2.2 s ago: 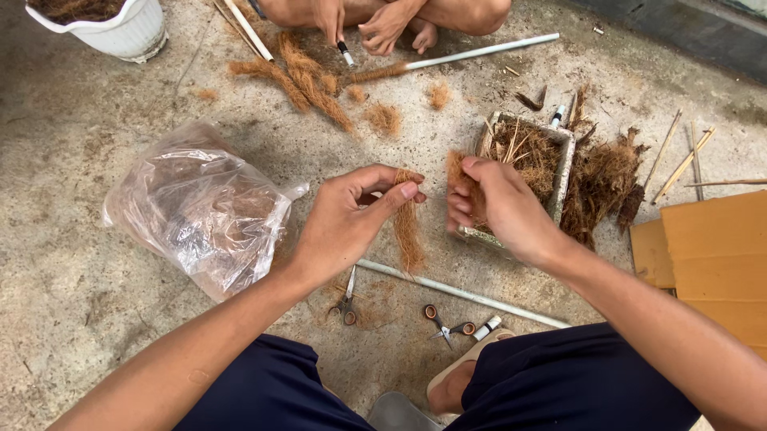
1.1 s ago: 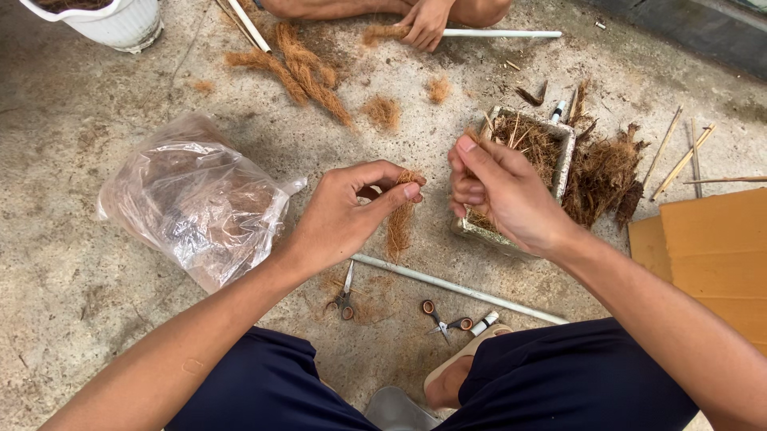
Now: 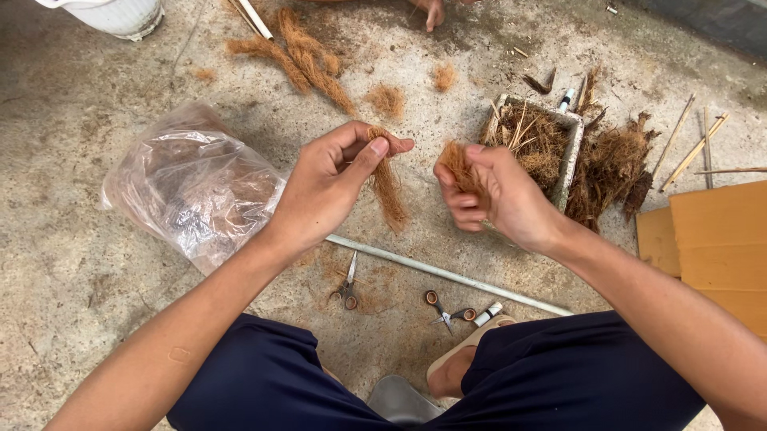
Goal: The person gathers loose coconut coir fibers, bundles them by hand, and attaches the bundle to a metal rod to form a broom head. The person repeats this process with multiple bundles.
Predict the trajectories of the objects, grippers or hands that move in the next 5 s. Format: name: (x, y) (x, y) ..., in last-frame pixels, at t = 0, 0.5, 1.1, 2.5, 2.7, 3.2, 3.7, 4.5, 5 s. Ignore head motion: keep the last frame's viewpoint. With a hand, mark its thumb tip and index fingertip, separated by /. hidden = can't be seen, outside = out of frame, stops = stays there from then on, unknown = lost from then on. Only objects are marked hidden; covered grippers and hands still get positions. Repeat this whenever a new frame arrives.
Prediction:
coconut coir fiber bundle: (385, 180) (385, 174) (383, 123) (349, 137) (340, 157) (371, 158) (383, 148) (402, 134) (405, 143)
left hand: (384, 146)/(400, 149) (385, 157)/(399, 135) (385, 143)/(373, 107) (331, 139)/(329, 91) (310, 116)/(311, 77) (340, 103)/(368, 92) (358, 109)/(383, 122) (403, 111)/(419, 122) (415, 125)/(426, 152)
right hand: (464, 154)/(458, 189) (442, 152)/(440, 138) (392, 140)/(385, 112) (365, 139)/(347, 93) (354, 176)/(351, 135) (372, 164)/(364, 147) (376, 127)/(379, 107) (425, 125)/(428, 112) (422, 112)/(399, 125)

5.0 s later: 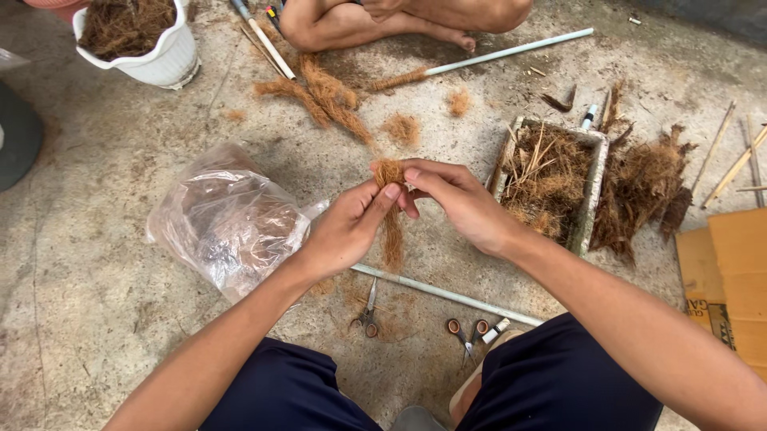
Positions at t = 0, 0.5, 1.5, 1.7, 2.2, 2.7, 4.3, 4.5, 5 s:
coconut coir fiber bundle: (391, 206) (387, 214) (390, 215) (395, 210) (402, 177) (380, 205) (336, 218) (340, 247) (350, 199)
left hand: (396, 191)/(413, 213) (395, 189)/(401, 217) (390, 181)/(423, 210) (401, 187)/(418, 183) (401, 187)/(416, 194) (375, 175)/(380, 176) unknown
right hand: (405, 176)/(387, 186) (404, 190)/(387, 186) (406, 183)/(394, 178) (410, 175)/(400, 170) (412, 162)/(408, 167) (390, 173)/(383, 163) (354, 170)/(358, 163) (370, 188)/(353, 191) (357, 215)/(343, 196)

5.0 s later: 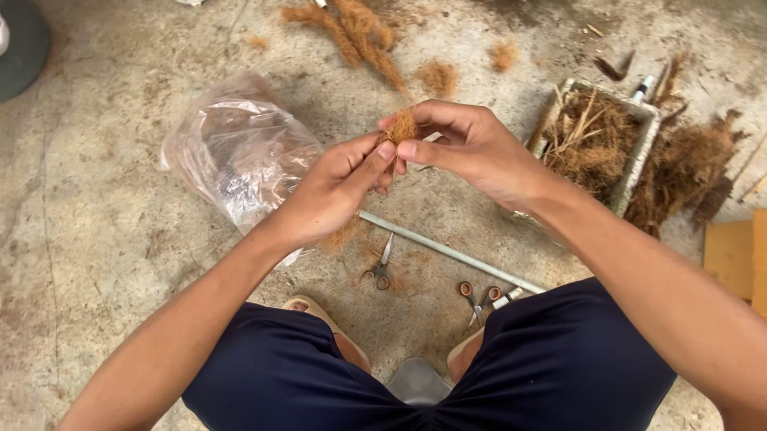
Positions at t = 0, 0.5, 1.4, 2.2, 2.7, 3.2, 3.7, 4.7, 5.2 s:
coconut coir fiber bundle: (395, 134) (385, 178) (380, 135) (414, 121) (410, 125) (400, 143) (416, 175) (383, 129) (421, 185)
left hand: (388, 150)/(401, 176) (391, 158)/(411, 175) (380, 157)/(383, 172) (387, 139)/(383, 128) (389, 152)/(394, 158) (388, 152)/(406, 162) (396, 162)/(421, 139) (382, 121)/(391, 133) (429, 199)/(403, 180)
right hand: (404, 153)/(387, 130) (397, 149)/(391, 150) (400, 149)/(392, 149) (406, 134)/(423, 150) (408, 132)/(404, 126) (403, 146)/(404, 151) (407, 167)/(388, 170) (390, 155)/(387, 183) (417, 200)/(435, 224)

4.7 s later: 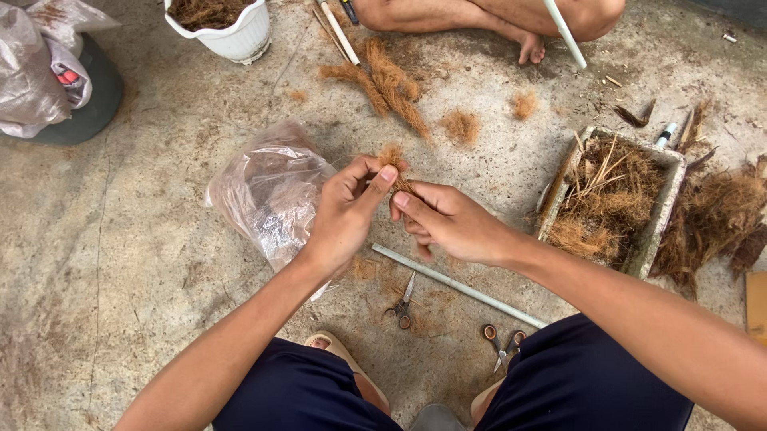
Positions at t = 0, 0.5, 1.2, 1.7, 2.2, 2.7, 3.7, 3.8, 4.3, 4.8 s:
coconut coir fiber bundle: (395, 177) (430, 227) (418, 227) (430, 230) (410, 229) (430, 232) (344, 150) (349, 142) (354, 111) outside
pale gray metal rod: (463, 287) (463, 287) (463, 287) (463, 287) (463, 287) (463, 287) (429, 276) (431, 273) (499, 300) (488, 179)
left hand: (395, 171)/(403, 181) (437, 239)/(413, 222) (418, 226)/(390, 226) (433, 247)/(427, 218) (429, 236)/(421, 216) (436, 245)/(436, 252) (335, 164)/(359, 173) (342, 163)/(360, 174) (343, 142)/(360, 159) (328, 9)/outside
right hand: (401, 199)/(399, 224) (426, 240)/(444, 262) (424, 233)/(442, 256) (433, 231)/(455, 257) (426, 224)/(452, 255) (433, 219)/(438, 247) (435, 300)/(435, 284) (428, 304)/(429, 288) (431, 274)/(434, 260) (478, 172)/(461, 152)

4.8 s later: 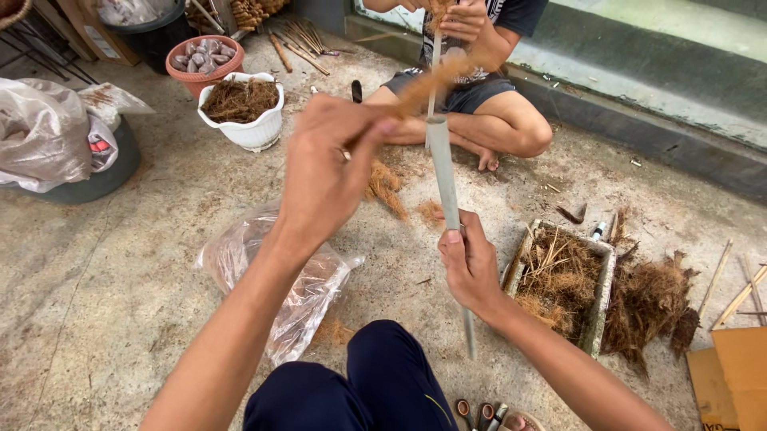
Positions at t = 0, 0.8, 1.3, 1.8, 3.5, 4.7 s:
coconut coir fiber bundle: (413, 96) (456, 129) (248, 157) (284, 197) (421, 161) (444, 219)
pale gray metal rod: (454, 233) (431, 274) (473, 271) (493, 269) (438, 274) (456, 325)
left hand: (381, 126)/(387, 116) (423, 161)/(436, 148) (261, 154)/(274, 159) (275, 208)/(299, 194) (419, 124)/(410, 135) (399, 234)/(417, 211)
right hand: (448, 233)/(437, 221) (442, 256)/(416, 275) unknown

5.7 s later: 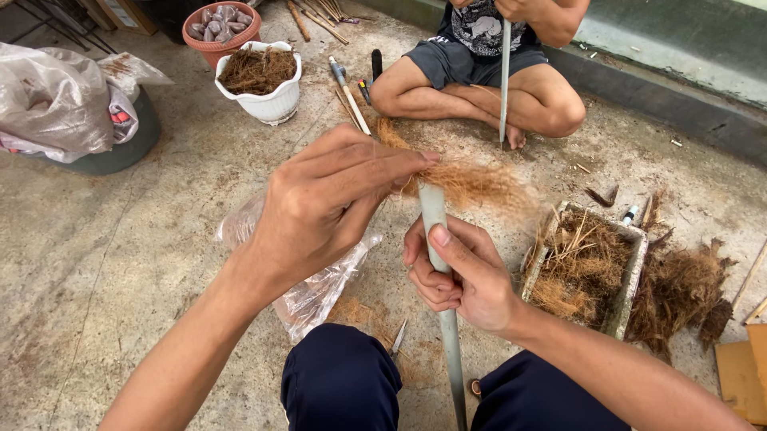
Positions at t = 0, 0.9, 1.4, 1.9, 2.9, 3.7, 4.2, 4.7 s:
coconut coir fiber bundle: (455, 180) (447, 180) (444, 181) (441, 237) (465, 273) (475, 222) (473, 222) (381, 233)
pale gray metal rod: (446, 305) (440, 306) (440, 306) (436, 314) hidden (457, 234) (449, 229) hidden
left hand: (393, 181)/(420, 161) (393, 187)/(416, 161) (393, 189)/(414, 163) (410, 193)/(414, 208) (499, 274)/(495, 242) (499, 238)/(497, 216) (490, 235)/(490, 202) (410, 234)/(432, 229)
right hand: (444, 226)/(414, 264) (436, 225)/(411, 260) (435, 227)/(405, 261) (419, 247)/(404, 275) (439, 297)/(424, 274) (523, 193)/(501, 170) (508, 238)/(484, 202) (446, 291)/(435, 261)

